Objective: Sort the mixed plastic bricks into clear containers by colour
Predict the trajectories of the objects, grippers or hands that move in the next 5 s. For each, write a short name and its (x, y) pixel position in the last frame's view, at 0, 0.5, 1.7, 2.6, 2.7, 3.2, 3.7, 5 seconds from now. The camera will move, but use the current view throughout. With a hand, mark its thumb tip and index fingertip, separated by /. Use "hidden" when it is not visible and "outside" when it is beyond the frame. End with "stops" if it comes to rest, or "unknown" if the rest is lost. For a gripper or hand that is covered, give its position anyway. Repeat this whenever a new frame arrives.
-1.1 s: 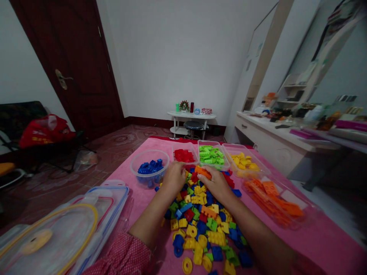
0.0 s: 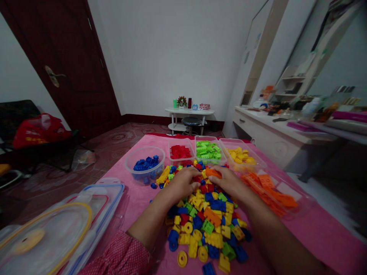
long orange brick: (213, 173) (216, 173) (245, 156) hidden hidden hidden hidden hidden
orange brick: (212, 217) (212, 217) (212, 217) (212, 217) (212, 217) (212, 217) (212, 217) (200, 212)
left hand: (199, 184)/(204, 177) (191, 177)/(195, 173) (182, 177)/(184, 175) (184, 177)/(182, 178) (184, 178)/(182, 178) (183, 172)/(183, 167) (183, 178)/(186, 173) (186, 192)/(186, 188)
right hand: (210, 177)/(207, 174) (217, 177)/(212, 171) (251, 151)/(246, 147) unknown

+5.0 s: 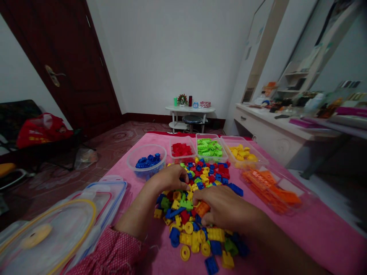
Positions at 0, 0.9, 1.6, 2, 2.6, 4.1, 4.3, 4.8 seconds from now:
orange brick: (202, 209) (211, 179) hidden hidden hidden (218, 193) stops
handful of red bricks: hidden hidden (189, 158) (181, 163) (187, 175) (183, 140) hidden hidden
left hand: (188, 189)/(187, 185) (188, 185)/(194, 177) (191, 162)/(192, 157) (191, 169)/(191, 167) (193, 182)/(195, 179) (186, 135)/(186, 134) (190, 141)/(189, 135) (199, 176)/(203, 169)
right hand: (205, 221)/(197, 206) (209, 180)/(202, 175) (196, 217)/(189, 210) (208, 184)/(201, 179) (209, 187)/(205, 180) (228, 155)/(224, 153) (227, 156)/(223, 153) (215, 173)/(215, 165)

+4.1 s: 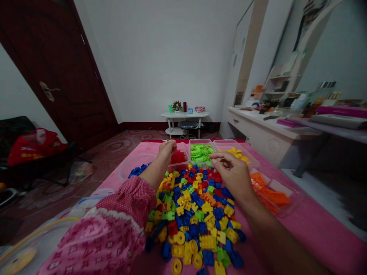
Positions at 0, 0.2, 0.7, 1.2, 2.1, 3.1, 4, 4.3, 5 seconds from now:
handful of red bricks: hidden hidden hidden (209, 178) (201, 183) (205, 185) (207, 180) (197, 177) (177, 161)
left hand: (177, 142)/(177, 142) (181, 148)/(180, 142) (192, 183)/(195, 175) (186, 184)/(192, 181) (190, 177)/(190, 174) (188, 175)/(189, 176) (192, 179)/(194, 174) (195, 181)/(196, 172) (175, 160)/(173, 159)
right hand: (214, 161)/(211, 158) (214, 161)/(211, 159) (208, 178)/(208, 170) (203, 180)/(200, 173) (201, 189)/(192, 180) (206, 189)/(199, 183) (207, 184)/(201, 181) (197, 180)/(196, 176) (196, 183)/(193, 183)

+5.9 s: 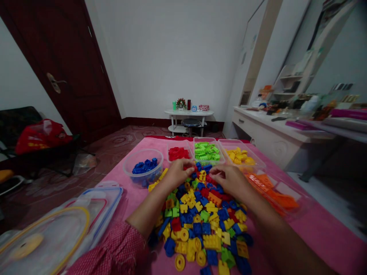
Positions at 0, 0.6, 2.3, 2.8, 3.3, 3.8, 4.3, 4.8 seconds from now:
handful of red bricks: hidden hidden (168, 152) (167, 151) (174, 161) (175, 167) (177, 165) (182, 171)
left hand: (193, 168)/(196, 164) (196, 182)/(196, 181) (170, 146)/(178, 147) (168, 145)/(175, 145) (175, 151)/(181, 159) (174, 153)/(183, 164) (176, 155)/(188, 163) (185, 160)/(191, 165)
right hand: (215, 177)/(210, 175) (213, 189)/(208, 183) (181, 185)/(177, 175) (152, 210)/(154, 199) (195, 194)/(194, 192) (213, 182)/(207, 176) (211, 182)/(207, 180) (200, 172)/(201, 167)

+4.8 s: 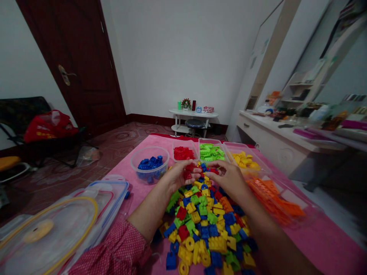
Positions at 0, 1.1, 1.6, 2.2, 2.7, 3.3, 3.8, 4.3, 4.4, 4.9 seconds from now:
right hand: (207, 173)/(207, 168) (223, 161)/(219, 160) (219, 182)/(215, 176) (213, 191)/(207, 181) (219, 198)/(211, 194) (212, 195)/(205, 184) (208, 193)/(203, 188) (206, 189)/(205, 189) (209, 188)/(207, 186) (215, 186)/(209, 186)

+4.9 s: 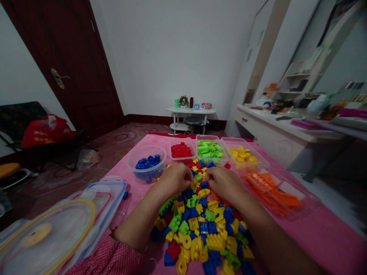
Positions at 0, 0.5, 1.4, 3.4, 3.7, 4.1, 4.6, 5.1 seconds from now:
left hand: (191, 185)/(192, 182) (188, 192)/(190, 190) (188, 194)/(195, 191) (193, 158)/(199, 162) (167, 150)/(165, 142) (190, 175)/(197, 164) (193, 178)/(197, 173) (193, 168)/(196, 164)
right hand: (212, 182)/(207, 182) (204, 196)/(202, 194) (213, 183)/(205, 181) (207, 167)/(201, 157) (207, 168)/(201, 162) (208, 179)/(202, 164) (238, 185)/(229, 179) unknown

